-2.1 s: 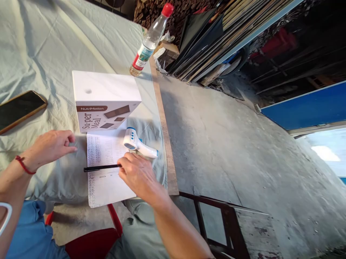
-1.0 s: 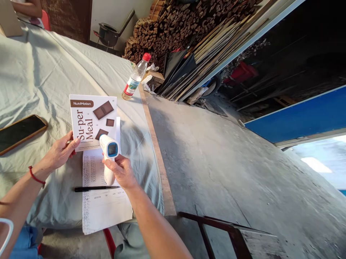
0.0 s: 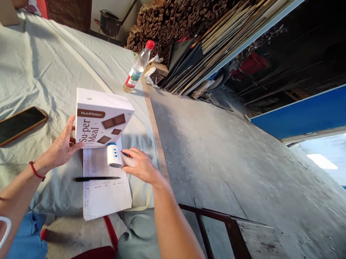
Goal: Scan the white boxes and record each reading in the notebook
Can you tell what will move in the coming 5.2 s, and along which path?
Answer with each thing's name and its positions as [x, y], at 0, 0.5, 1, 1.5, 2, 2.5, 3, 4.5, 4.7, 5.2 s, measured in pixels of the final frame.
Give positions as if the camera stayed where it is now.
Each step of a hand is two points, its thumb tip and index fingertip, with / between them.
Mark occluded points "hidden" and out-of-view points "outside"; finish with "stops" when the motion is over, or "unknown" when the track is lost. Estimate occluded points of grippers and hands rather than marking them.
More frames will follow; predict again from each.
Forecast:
white and blue handheld scanner (thermometer gun): [118, 157] [129, 160] stops
black pen: [97, 178] [95, 178] [117, 179] [110, 184] [111, 184] [111, 184] [111, 185] [110, 185] [112, 184] [116, 189]
left hand: [85, 142]/[80, 122] [79, 152]/[72, 153] [86, 174]/[87, 170] [86, 174]/[87, 169] [86, 174]/[87, 169] [86, 174]/[87, 170] [86, 174]/[87, 169] [86, 174]/[86, 169] [86, 174]/[86, 170] [76, 157]/[73, 152]
right hand: [123, 167]/[119, 155] [111, 180]/[109, 182] [101, 177]/[100, 176] [97, 178]/[98, 180] [98, 178]/[100, 180] [98, 178]/[100, 180] [99, 178]/[101, 180] [100, 176]/[101, 180] [102, 175]/[103, 179] [115, 177]/[109, 177]

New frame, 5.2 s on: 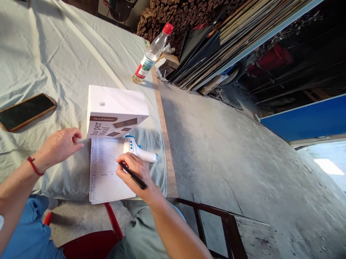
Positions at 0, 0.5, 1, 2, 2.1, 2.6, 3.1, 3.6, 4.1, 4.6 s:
white Super Meal box: [115, 112] [115, 111] [107, 104] [107, 107] [107, 105] [110, 105] stops
white and blue handheld scanner (thermometer gun): [137, 150] [135, 149] [137, 135] [120, 147] [124, 148] [138, 143] [140, 146] stops
black pen: [132, 175] [115, 171] [115, 171] [115, 171] [115, 171] [115, 171] [149, 159] [117, 181] stops
left hand: [84, 145]/[82, 140] [101, 134]/[96, 114] [96, 115]/[96, 121] [95, 119]/[93, 112] [93, 118]/[88, 107] [92, 127]/[87, 114] [94, 163]/[96, 158] stops
right hand: [123, 166]/[117, 166] [134, 160]/[131, 149] [134, 144]/[132, 146] [117, 151]/[112, 153] [121, 157]/[116, 153] [133, 159]/[131, 151] [129, 166]/[127, 167] [106, 168]/[106, 171] stops

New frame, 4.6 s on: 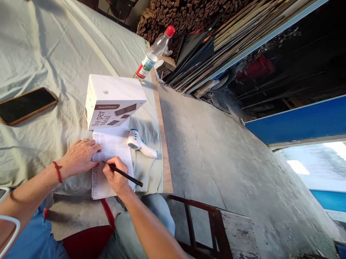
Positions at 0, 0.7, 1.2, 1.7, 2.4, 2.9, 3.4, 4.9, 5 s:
white Super Meal box: [114, 102] [114, 102] [114, 102] [114, 102] [114, 102] [114, 102] [112, 101] [110, 108] [110, 108]
white and blue handheld scanner (thermometer gun): [139, 144] [139, 144] [139, 144] [139, 144] [139, 144] [139, 144] [139, 144] [123, 142] [123, 142]
black pen: [123, 173] [127, 174] [125, 173] [124, 173] [127, 171] [137, 176] [115, 153] [109, 149] [109, 149]
left hand: [95, 160]/[97, 154] [95, 160]/[97, 154] [95, 160]/[98, 154] [96, 161]/[98, 154] [95, 160]/[97, 154] [95, 160]/[97, 154] [97, 126]/[89, 105] [100, 121]/[98, 114] [100, 121]/[98, 115]
right hand: [107, 165]/[108, 167] [110, 164]/[109, 167] [109, 165]/[110, 168] [109, 165]/[109, 168] [111, 163]/[110, 167] [120, 161]/[118, 162] [135, 154]/[132, 147] [119, 151]/[114, 153] [119, 151]/[113, 154]

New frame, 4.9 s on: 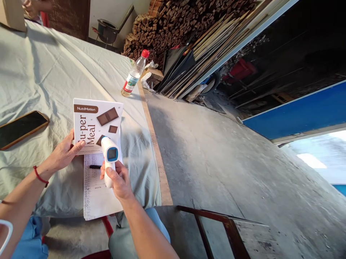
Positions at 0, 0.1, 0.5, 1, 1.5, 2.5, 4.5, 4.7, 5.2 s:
white and blue handheld scanner (thermometer gun): [110, 158] [110, 159] [109, 160] [130, 156] [129, 159] stops
black pen: [97, 167] [97, 167] [97, 167] [97, 167] [104, 170] [109, 188] [113, 189] [114, 189] [119, 183]
left hand: [88, 140]/[87, 132] [88, 140]/[88, 133] [87, 140]/[87, 133] [82, 142]/[76, 125] [75, 155]/[68, 156] [90, 180]/[94, 170] unknown
right hand: [107, 168]/[104, 169] [106, 168]/[103, 170] [108, 171]/[102, 173] [130, 162]/[134, 153] [116, 170]/[114, 171] [99, 181]/[99, 185] [101, 180]/[101, 186] [103, 180]/[102, 185] [125, 172]/[120, 170]

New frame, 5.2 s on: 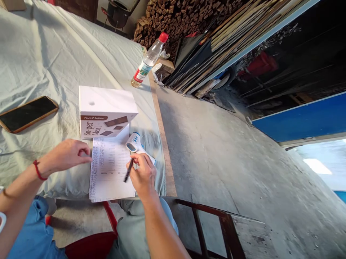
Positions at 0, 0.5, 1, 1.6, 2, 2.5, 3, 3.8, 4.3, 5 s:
white and blue handheld scanner (thermometer gun): [138, 147] [136, 145] [131, 144] [119, 141] [119, 142] [120, 149] [137, 145] [139, 149] stops
black pen: [129, 170] [107, 155] [107, 155] [107, 155] [107, 155] [107, 155] [107, 155] [132, 180] [124, 176] [124, 178]
left hand: [90, 159]/[86, 158] [89, 134]/[85, 119] [92, 122]/[85, 133] [94, 126]/[92, 128] [95, 128]/[92, 128] [97, 129]/[91, 124] [90, 129]/[84, 120] [95, 174]/[103, 157] [94, 166]/[103, 158] [95, 166]/[103, 157]
right hand: [133, 161]/[128, 159] [137, 153]/[141, 144] [130, 154]/[124, 158] [116, 149]/[113, 154] [116, 150]/[111, 154] [118, 158]/[114, 160] [135, 150]/[141, 145] [116, 171]/[113, 168] [107, 170]/[106, 173] [108, 170]/[107, 174]

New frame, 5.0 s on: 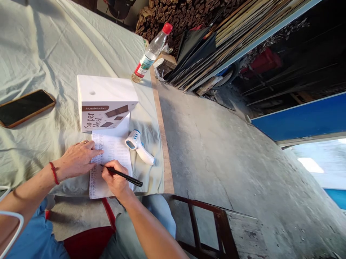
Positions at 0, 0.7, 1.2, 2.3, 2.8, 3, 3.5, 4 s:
white and blue handheld scanner (thermometer gun): [138, 146] [138, 146] [138, 146] [138, 146] [138, 146] [138, 146] [135, 142] [128, 131]
black pen: [122, 175] [123, 175] [122, 174] [126, 175] [137, 172] [118, 154] [115, 148] [115, 148]
left hand: [92, 163]/[102, 154] [92, 162]/[102, 155] [92, 162]/[102, 154] [92, 162]/[102, 153] [90, 157]/[96, 153] [77, 135]/[73, 132] [87, 127]/[83, 110] [93, 119]/[90, 117]
right hand: [106, 168]/[105, 171] [106, 168]/[105, 172] [107, 167]/[105, 171] [110, 166]/[108, 170] [122, 164]/[119, 163] [130, 162]/[125, 160] [133, 149]/[139, 142] [121, 138]/[115, 141]

